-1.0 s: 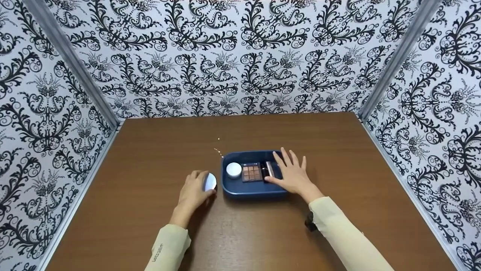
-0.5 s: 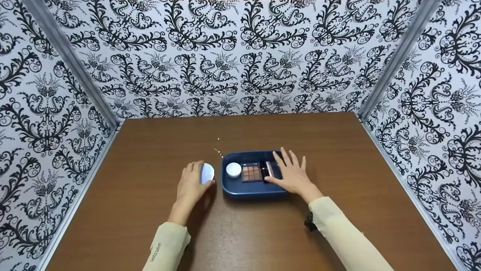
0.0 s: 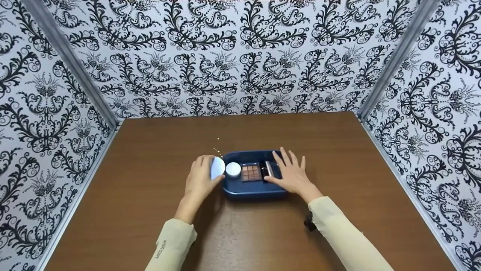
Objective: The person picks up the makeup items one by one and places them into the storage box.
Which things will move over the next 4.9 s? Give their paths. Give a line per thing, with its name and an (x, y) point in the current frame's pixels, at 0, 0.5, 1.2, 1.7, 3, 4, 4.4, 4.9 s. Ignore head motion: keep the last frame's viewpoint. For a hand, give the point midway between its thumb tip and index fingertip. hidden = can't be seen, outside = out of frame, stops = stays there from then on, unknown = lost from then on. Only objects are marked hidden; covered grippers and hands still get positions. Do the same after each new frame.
round compact mirror: (216, 168) (238, 173) (250, 184) (251, 185) (249, 185) (244, 186) stops
left hand: (220, 168) (242, 175) (254, 189) (252, 191) (248, 188) (241, 177) (244, 184) (245, 181)

